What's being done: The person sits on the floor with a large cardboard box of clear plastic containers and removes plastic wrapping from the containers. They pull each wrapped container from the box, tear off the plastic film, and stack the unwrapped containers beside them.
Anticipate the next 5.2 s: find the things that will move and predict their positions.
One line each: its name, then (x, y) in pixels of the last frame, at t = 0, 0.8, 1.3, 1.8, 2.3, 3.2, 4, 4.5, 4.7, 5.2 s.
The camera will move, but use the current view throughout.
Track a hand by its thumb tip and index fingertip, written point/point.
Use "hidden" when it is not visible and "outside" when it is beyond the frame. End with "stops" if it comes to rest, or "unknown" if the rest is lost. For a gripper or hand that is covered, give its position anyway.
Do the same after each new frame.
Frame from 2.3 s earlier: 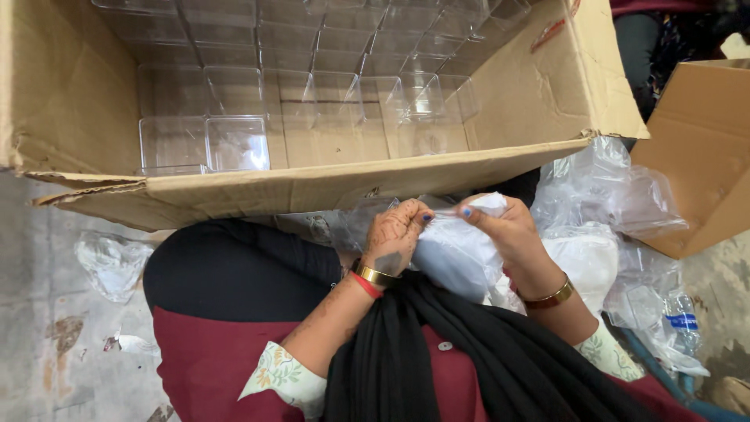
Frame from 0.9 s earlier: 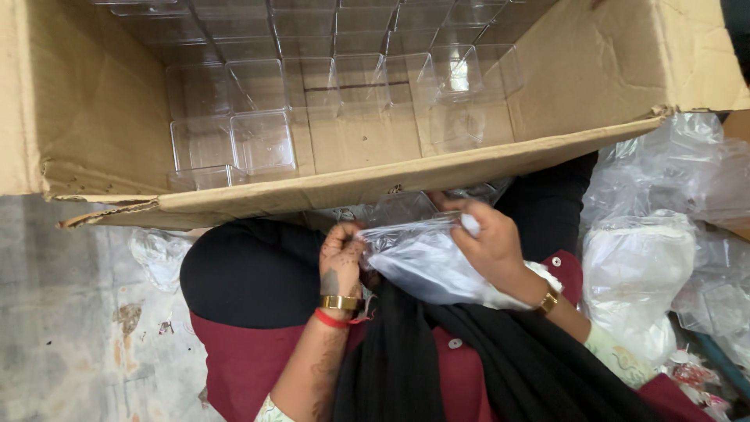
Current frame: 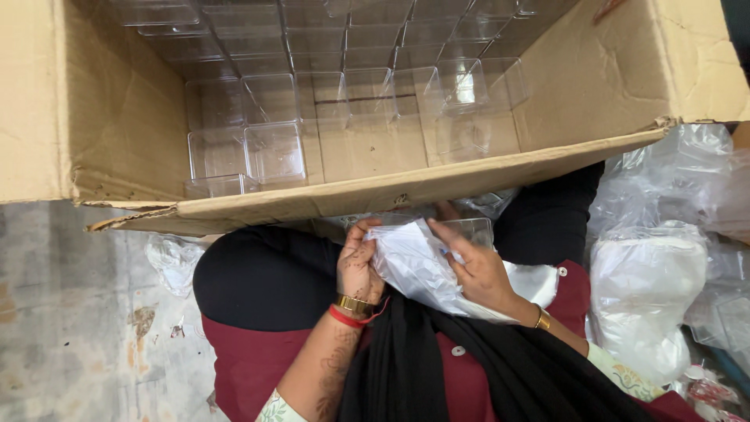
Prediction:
bunch of white plastic bags: (434, 275) (506, 285) (516, 291) (507, 276) (467, 279) (640, 261) (587, 275) (575, 271) (568, 270) (548, 268)
clear plastic container: (398, 223) (412, 238) (417, 261) (427, 297) (419, 236) (703, 213) hidden hidden hidden hidden
clear plastic bag: (404, 252) (414, 280) (421, 297) (432, 309) (427, 231) (706, 207) hidden hidden hidden hidden
clear plastic container: hidden hidden hidden hidden hidden (398, 235) (398, 241) (421, 269) (419, 252) (406, 237)
clear plastic container: (468, 236) (468, 236) (468, 236) (468, 236) (468, 236) (468, 236) (466, 245) (461, 243) (451, 222) hidden
left hand: (373, 237)/(376, 223) (386, 250)/(399, 237) (398, 245)/(403, 238) (363, 253)/(376, 220) (338, 239)/(349, 223) (369, 231)/(369, 224) (395, 257)/(364, 206) (407, 254)/(393, 214) (408, 243)/(401, 223) (391, 229)/(375, 211)
right hand: (446, 257)/(434, 221) (446, 263)/(442, 236) (448, 254)/(443, 242) (416, 292)/(409, 274) (505, 223)/(469, 216) (739, 234)/(746, 238) (462, 255)/(479, 252) (463, 257)/(471, 252) (461, 247)/(456, 235) (432, 244)/(422, 239)

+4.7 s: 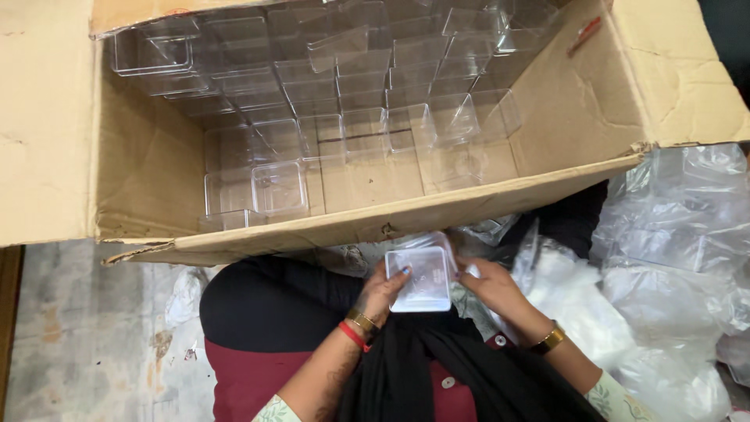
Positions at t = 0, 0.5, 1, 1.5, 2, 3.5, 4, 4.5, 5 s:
bunch of white plastic bags: (568, 299) (550, 297) (559, 296) (484, 308) (472, 310) (489, 268) (482, 266) (499, 284) (528, 285)
clear plastic container: (418, 280) (404, 265) (408, 259) (406, 258) (406, 258) (402, 259) (404, 264) (400, 268) (575, 223)
clear plastic container: (431, 252) hidden hidden hidden hidden hidden hidden hidden (389, 263)
clear plastic bag: hidden hidden hidden hidden (456, 300) (408, 271) (423, 280) (414, 302) (568, 229)
left hand: (407, 271)/(402, 251) (389, 257)/(376, 240) (388, 260)/(374, 243) (450, 290)/(450, 292) (438, 281)/(438, 287) (369, 254)/(364, 243) (375, 250)/(379, 229) (361, 246)/(366, 244) (341, 244)/(343, 246)
right hand: (457, 275)/(454, 263) (430, 272)/(422, 267) (460, 257)/(448, 255) (482, 284)/(462, 262) (463, 275)/(456, 279) (442, 251)/(434, 234) (430, 254)/(426, 234) (431, 269)/(423, 254) (622, 244)/(589, 222)

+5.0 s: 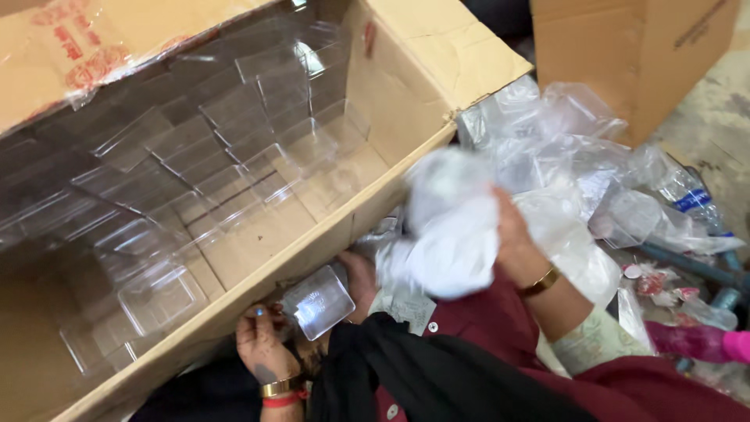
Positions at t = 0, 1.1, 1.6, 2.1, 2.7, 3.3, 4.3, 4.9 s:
bunch of white plastic bags: (443, 256) (366, 308) (382, 298) (406, 291) (386, 306) (398, 300) (404, 318) (398, 297)
clear plastic container: (319, 301) hidden hidden hidden (334, 281) (352, 292) hidden hidden
clear plastic bag: hidden (330, 275) (345, 272) (353, 296) (343, 297) (361, 297) (512, 143) hidden
left hand: (261, 310)/(264, 311) (334, 292)/(333, 295) (339, 284)/(351, 282) (304, 292)/(299, 293) (306, 286)/(296, 287) (322, 276)/(317, 274) (490, 215)/(505, 193) (253, 332)/(255, 316)
right hand: (490, 187)/(462, 179) (352, 272)/(352, 275) (382, 276)/(382, 282) (397, 258)/(390, 258) (355, 257)/(346, 248) (363, 265)/(351, 262) (363, 296)/(357, 294) (362, 290)/(356, 289)

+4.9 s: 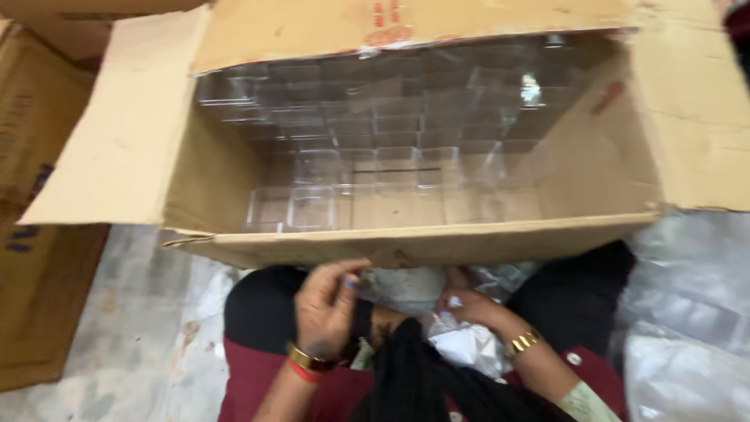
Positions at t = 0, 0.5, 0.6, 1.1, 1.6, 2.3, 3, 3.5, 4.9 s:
bunch of white plastic bags: (469, 346) (452, 349) (454, 347) (455, 349) (452, 349) (446, 345) (443, 352) (445, 352) (463, 344)
clear plastic container: (270, 206) (270, 206) (270, 209) (271, 220) (270, 217) (338, 222) (376, 221) (409, 224) (390, 312)
clear plastic container: (313, 207) (313, 207) (313, 207) (313, 207) (313, 207) (313, 207) (313, 207) (413, 223) (394, 316)
left hand: (353, 277)/(361, 266) (299, 175)/(286, 171) (287, 204)/(272, 200) (289, 226)/(271, 220) (290, 236)/(265, 226) (338, 232)/(310, 211) (373, 227)/(360, 201) (406, 226)/(386, 209) (373, 311)/(375, 276)
right hand: (440, 315)/(436, 310) (416, 337)/(412, 335) (420, 336)/(415, 333) (419, 344)/(414, 338) (414, 340)/(413, 336) (409, 336)/(406, 331) (408, 340)/(406, 335) (406, 342)/(402, 336) (431, 319)/(423, 311)

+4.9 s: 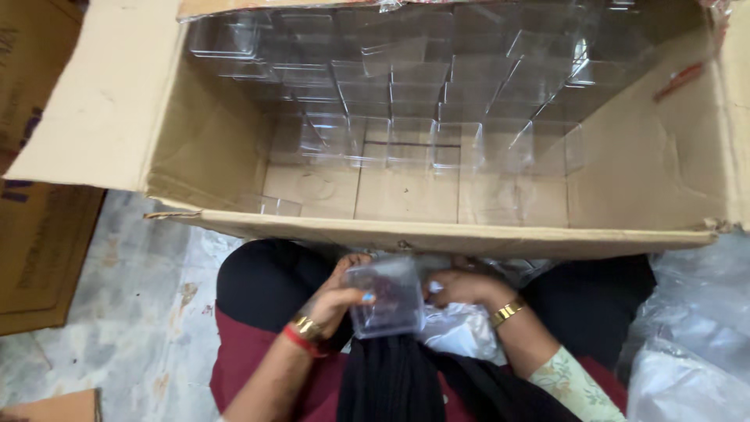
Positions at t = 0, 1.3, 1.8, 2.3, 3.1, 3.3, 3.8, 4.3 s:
bunch of white plastic bags: (459, 331) (469, 352) (480, 338) (463, 380) (463, 361) (462, 377) stops
clear plastic container: (386, 298) (398, 283) stops
clear plastic container: (388, 305) (400, 289) stops
clear plastic container: (279, 207) (257, 232) (340, 121) (479, 304) (472, 306) (470, 311) stops
left hand: (367, 295)/(374, 257) (287, 233)/(283, 232) (311, 153)/(336, 64) (458, 353)/(458, 245) (395, 306)/(425, 223) (440, 342)/(456, 246) (439, 347)/(457, 250) (431, 331)/(457, 251)
right hand: (430, 302)/(423, 292) (449, 320)/(445, 297) (454, 304)/(444, 291) (488, 381)/(534, 275) (507, 364)/(539, 267) (497, 365)/(531, 269) (482, 364)/(513, 272) (493, 355)/(521, 267)

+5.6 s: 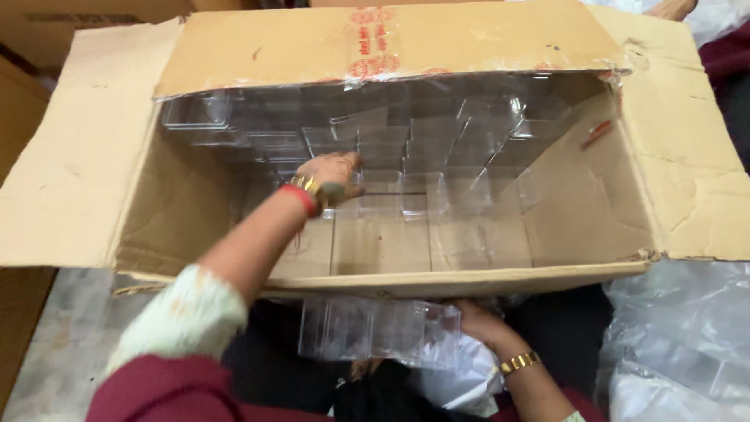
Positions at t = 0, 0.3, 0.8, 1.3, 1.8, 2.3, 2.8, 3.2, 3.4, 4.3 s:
bunch of white plastic bags: (459, 373) (458, 384) (460, 388) (454, 386) (450, 390) (451, 389) (449, 389) (448, 384) (453, 375) (471, 364)
clear plastic container: (381, 191) (381, 191) (381, 191) (381, 191) (371, 188) (376, 190) (377, 191) (380, 191) (388, 189) (396, 369)
left hand: (360, 188)/(356, 163) (334, 217)/(352, 193) (337, 223)/(345, 180) (338, 240)/(343, 200) (363, 181)/(352, 189) (370, 179)/(354, 189) (368, 183)/(356, 185) (378, 185)/(371, 184) (387, 183)/(382, 179) (380, 354)/(362, 332)
right hand: (441, 324)/(435, 305) (432, 350)/(426, 327) (436, 352)/(427, 328) (429, 352)/(420, 331) (426, 354)/(417, 331) (425, 358)/(416, 333) (427, 357)/(414, 330) (431, 354)/(420, 322) (429, 342)/(416, 316) (453, 325)/(450, 325)

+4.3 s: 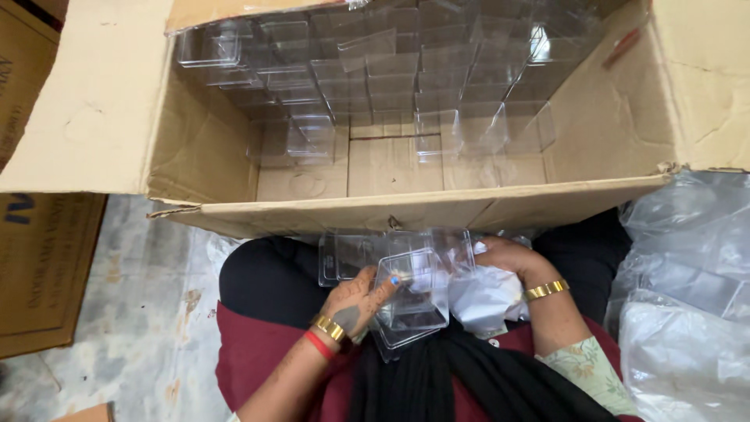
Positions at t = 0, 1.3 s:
bunch of white plastic bags: (484, 299) (492, 314)
clear plastic container: (409, 295) (389, 278)
left hand: (394, 281)/(378, 266) (433, 145)/(419, 146)
right hand: (467, 263)/(464, 264) (473, 285)/(463, 284)

